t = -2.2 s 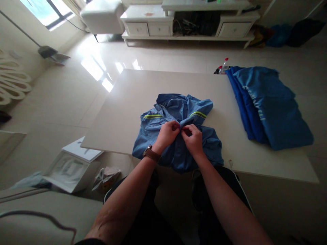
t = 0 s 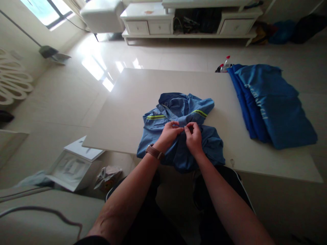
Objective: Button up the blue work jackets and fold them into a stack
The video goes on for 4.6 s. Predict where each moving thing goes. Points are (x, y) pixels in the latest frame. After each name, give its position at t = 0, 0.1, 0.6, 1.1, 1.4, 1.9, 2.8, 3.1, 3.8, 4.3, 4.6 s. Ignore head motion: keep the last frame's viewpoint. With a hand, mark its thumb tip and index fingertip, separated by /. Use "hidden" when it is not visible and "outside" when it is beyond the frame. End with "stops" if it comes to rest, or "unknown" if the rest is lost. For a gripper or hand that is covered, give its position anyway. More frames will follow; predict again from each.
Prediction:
left hand: (184, 130)/(180, 125) (184, 130)/(179, 125) (183, 135)/(183, 127) (179, 138)/(180, 131) (173, 129)/(169, 129) (175, 128)/(174, 124) (172, 117)/(173, 110) (176, 118)/(177, 110) (181, 124)/(180, 119) (182, 125)/(184, 122) (181, 127)/(184, 122)
right hand: (186, 126)/(187, 127) (185, 127)/(186, 128) (186, 126)/(188, 128) (185, 127)/(189, 127) (181, 133)/(180, 123) (186, 136)/(179, 124) (197, 123)/(202, 122) (201, 121)/(198, 123) (191, 124)/(192, 124) (191, 125)/(187, 125) (187, 127)/(187, 126)

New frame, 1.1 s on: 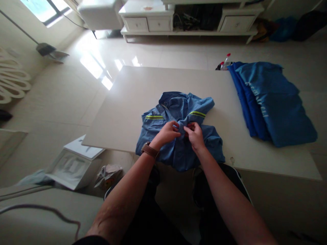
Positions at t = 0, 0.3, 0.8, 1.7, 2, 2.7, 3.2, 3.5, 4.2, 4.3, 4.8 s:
left hand: (180, 136)/(180, 130) (173, 128)/(169, 128) (175, 126)/(174, 122) (172, 115)/(173, 108) (176, 116)/(177, 109) (181, 122)/(181, 118) (182, 123)/(185, 120) (182, 125)/(185, 120) (185, 126)/(181, 119) (186, 126)/(182, 119) (181, 130)/(184, 125)
right hand: (185, 126)/(189, 125) (181, 131)/(180, 121) (186, 134)/(179, 123) (197, 121)/(202, 121) (201, 119)/(199, 121) (191, 122)/(192, 122) (192, 123)/(188, 123) (187, 125)/(187, 124) (188, 122)/(190, 125) (189, 122)/(191, 125) (191, 122)/(193, 125)

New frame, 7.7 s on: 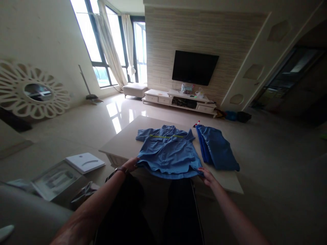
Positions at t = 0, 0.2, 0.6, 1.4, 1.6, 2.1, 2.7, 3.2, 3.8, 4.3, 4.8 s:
blue work jacket with yellow stripes: (169, 151) (169, 153) (172, 167) (173, 165) (172, 166) (171, 165) (171, 161) (171, 164) stops
right hand: (197, 169)/(200, 169) (201, 173)/(203, 171) (211, 192)/(213, 193) (181, 144)/(180, 143) (175, 141)/(174, 139) (175, 136)/(177, 134) (179, 131)/(179, 132) (178, 137)/(177, 136) (182, 135)/(182, 135) (181, 134)/(182, 133) (180, 133)/(181, 133)

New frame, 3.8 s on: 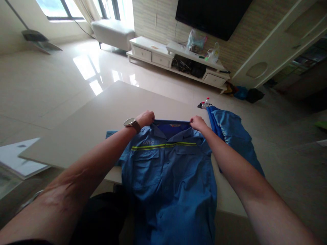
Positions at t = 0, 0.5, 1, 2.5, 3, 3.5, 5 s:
blue work jacket with yellow stripes: (170, 177) (170, 176) (169, 175) (163, 159) (161, 154) (160, 154) (157, 151)
left hand: (152, 123)/(154, 124) (154, 120)/(155, 119) (155, 120)/(156, 120) (149, 138)/(147, 127) (168, 159)/(169, 146) (177, 174)/(179, 168) unknown

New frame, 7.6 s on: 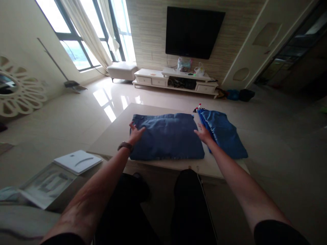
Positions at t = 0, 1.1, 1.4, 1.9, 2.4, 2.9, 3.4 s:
blue work jacket with yellow stripes: (166, 137) (179, 151) (214, 169) (272, 113) (233, 132) (227, 137) (225, 132)
right hand: (196, 130)/(197, 127) (223, 160)/(217, 156) (308, 159)/(311, 153) outside (228, 159)/(226, 153) (225, 165)/(225, 162) (237, 152)/(235, 150)

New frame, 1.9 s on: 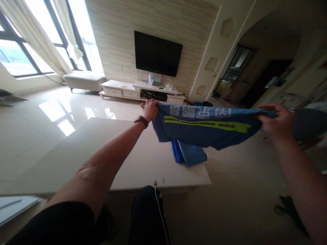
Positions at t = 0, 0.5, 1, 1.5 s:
blue work jacket with yellow stripes: (204, 125) (191, 140) (188, 145) (186, 141)
left hand: (155, 108)/(159, 105) (162, 149)/(166, 140) (147, 209)/(154, 194) (150, 212)/(158, 197)
right hand: (251, 114)/(255, 108) (190, 166)/(188, 160) (189, 171)/(189, 168) (196, 157)/(195, 156)

